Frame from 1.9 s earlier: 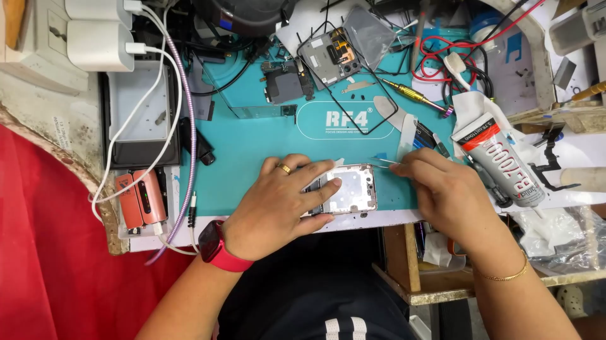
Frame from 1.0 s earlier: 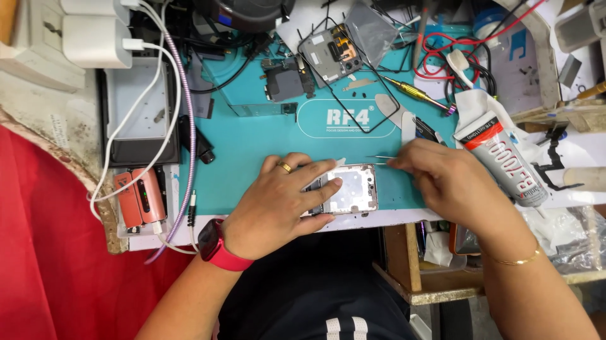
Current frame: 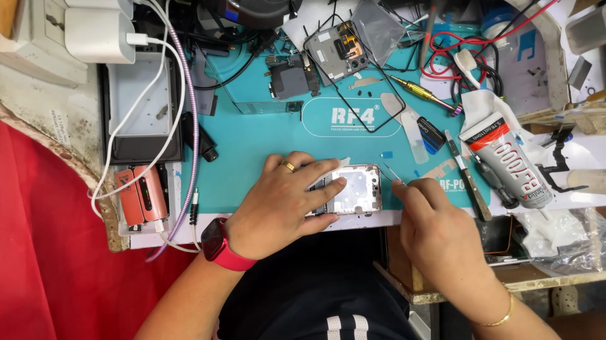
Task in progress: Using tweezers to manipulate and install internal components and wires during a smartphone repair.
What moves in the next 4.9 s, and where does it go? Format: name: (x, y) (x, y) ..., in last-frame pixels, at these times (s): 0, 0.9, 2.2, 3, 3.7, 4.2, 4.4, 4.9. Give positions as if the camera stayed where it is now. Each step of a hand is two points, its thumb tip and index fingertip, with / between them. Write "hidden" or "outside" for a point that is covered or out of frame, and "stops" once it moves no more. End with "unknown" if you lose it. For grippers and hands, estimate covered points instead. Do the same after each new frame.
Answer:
curved metal tweezers: (395, 178) (391, 163) (396, 172) (390, 171) (428, 169) (437, 171) (438, 169) (396, 170)
opened smartphone chassis: (335, 191) (334, 191) (335, 192) (334, 192) (351, 204) stops
left hand: (337, 217)/(341, 187) (337, 218)/(341, 187) (337, 218)/(341, 187) (337, 219)/(341, 187) (338, 178)/(350, 184) (379, 162)/(394, 156) (379, 153)/(390, 150) (360, 302)/(394, 304)
right hand: (412, 203)/(398, 185) (423, 174)/(396, 172) (424, 192)/(403, 183) (415, 195)/(394, 184) (432, 181)/(434, 167) (443, 181)/(443, 166) (443, 179)/(444, 164) (428, 179)/(402, 170)

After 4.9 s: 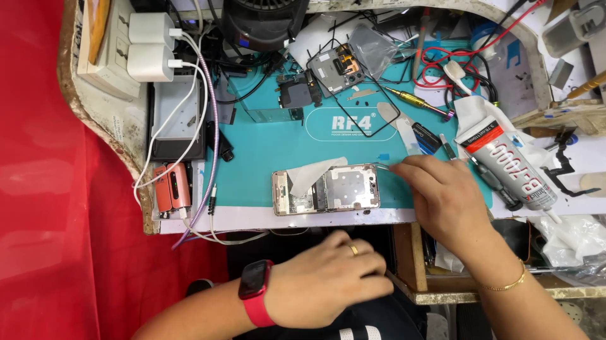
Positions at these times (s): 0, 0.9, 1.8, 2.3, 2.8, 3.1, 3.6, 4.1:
curved metal tweezers: (388, 168) (393, 165) (400, 163) (391, 161) (384, 162) (384, 162) (401, 152) (404, 151)
opened smartphone chassis: (326, 190) (332, 188) (333, 187) (333, 187) (332, 188) (332, 187) (341, 192) (341, 192)
left hand: (349, 285)/(382, 288) (342, 213)/(336, 174) (342, 211)/(336, 173) (342, 210)/(335, 173) (341, 211)/(336, 174) (341, 211)/(335, 175) (322, 170)/(331, 171) (362, 160)/(377, 151)
right hand: (419, 176)/(393, 167) (419, 171)/(387, 166) (427, 172)/(395, 165) (418, 167)/(392, 163) (415, 165)/(390, 164) (416, 165)/(390, 164) (429, 161)/(410, 155) (426, 155)/(410, 154)

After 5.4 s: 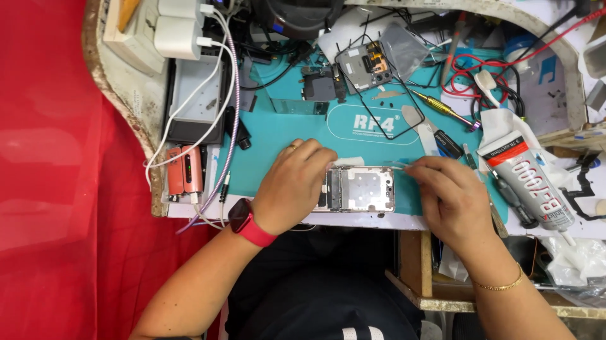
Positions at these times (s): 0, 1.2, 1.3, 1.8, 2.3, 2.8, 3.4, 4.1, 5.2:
curved metal tweezers: (402, 168) (378, 167) (377, 169) (375, 171) (370, 170) (373, 171) (367, 171) (375, 177) (369, 181)
white folded wipe: (345, 161) (320, 140) stops
left hand: (325, 166)/(334, 163) (330, 223)/(336, 167) (329, 223)/(335, 166) (331, 225)/(334, 166) (329, 225)/(332, 166) (328, 225)/(333, 166) (329, 225)/(333, 166) stops
right hand: (421, 174)/(405, 170) (395, 171)/(379, 173) (396, 174)/(381, 176) (391, 177)/(379, 177) (385, 176)/(370, 176) (390, 178)/(377, 178) (382, 176)/(368, 178) (385, 180)/(373, 183) (382, 190)/(362, 181)

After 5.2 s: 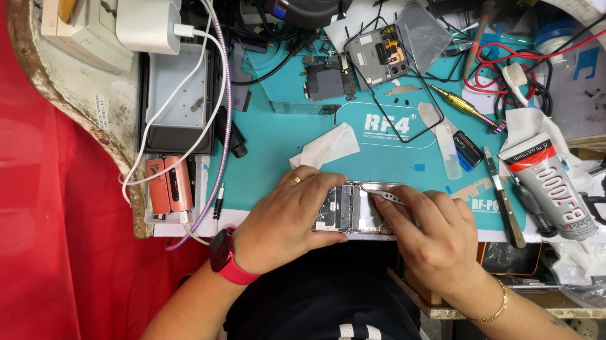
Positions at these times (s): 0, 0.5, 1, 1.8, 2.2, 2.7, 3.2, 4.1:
curved metal tweezers: (386, 195) (387, 196) (388, 198) (395, 190) (396, 188) (400, 190) (407, 188) (398, 196)
opened smartphone chassis: (349, 207) (349, 207) (350, 207) (352, 210) (372, 223) stops
left hand: (343, 243)/(341, 182) (343, 243)/(341, 181) (345, 243)/(341, 180) (346, 245)/(344, 182) (358, 190)/(364, 161) (354, 185)/(362, 153) (344, 183)/(373, 160) (347, 228)/(376, 221)
right hand: (402, 207)/(378, 196) (402, 205)/(377, 195) (400, 207)/(379, 196) (405, 199)/(386, 187) (404, 195)/(383, 191) (405, 196)/(386, 192) (412, 196)/(391, 189) (406, 203)/(387, 201)

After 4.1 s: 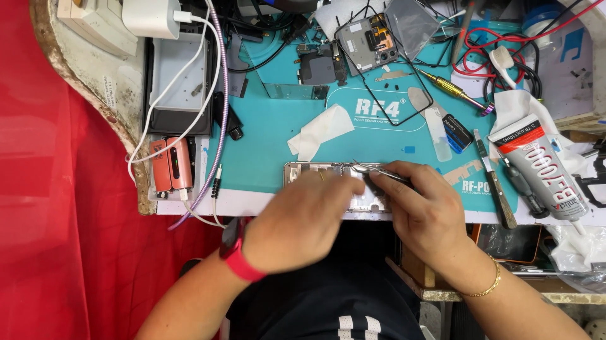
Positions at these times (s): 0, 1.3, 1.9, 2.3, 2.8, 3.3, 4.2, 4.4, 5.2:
curved metal tweezers: (384, 173) (380, 157) (377, 159) (372, 159) (374, 161) (373, 165) (376, 165) (375, 165) (370, 158)
left hand: (333, 200)/(360, 193) (339, 221)/(330, 162) (337, 221)/(328, 162) stops
right hand: (392, 180)/(374, 178) (404, 165)/(382, 164) (397, 163)/(377, 163) (394, 163)/(374, 164) (396, 165)/(377, 165) (379, 174)/(373, 169) (384, 175)/(375, 166) (382, 174)/(373, 165) (393, 164)/(374, 161)

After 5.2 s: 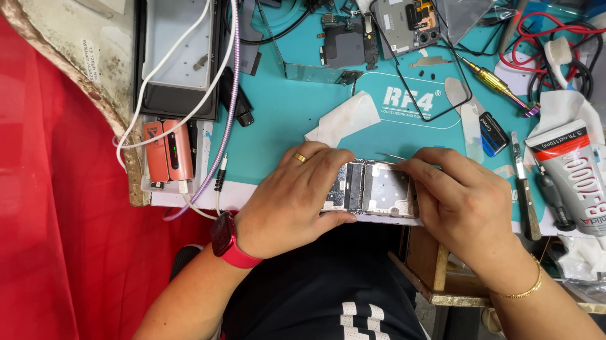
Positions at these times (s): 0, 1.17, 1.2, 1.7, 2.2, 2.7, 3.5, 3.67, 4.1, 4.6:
curved metal tweezers: (398, 159) (394, 158) (394, 158) (401, 160) (423, 150) (428, 148) (429, 146) (427, 145) (428, 145) (436, 148)
left hand: (354, 223)/(348, 160) (355, 223)/(351, 158) (355, 222)/(350, 157) (355, 222)/(351, 158) (366, 203)/(361, 158) (368, 156)/(390, 152) (363, 159)/(391, 157) (371, 158)/(389, 163) (381, 154)/(396, 157) (344, 151)/(388, 140)
right hand: (424, 167)/(403, 162) (423, 164)/(399, 164) (423, 165)/(399, 164) (430, 168)/(407, 166) (445, 157)/(431, 158) (450, 155)/(437, 157) (450, 155)/(437, 154) (449, 155)/(437, 154) (449, 155)/(438, 153) (455, 157)/(445, 157)

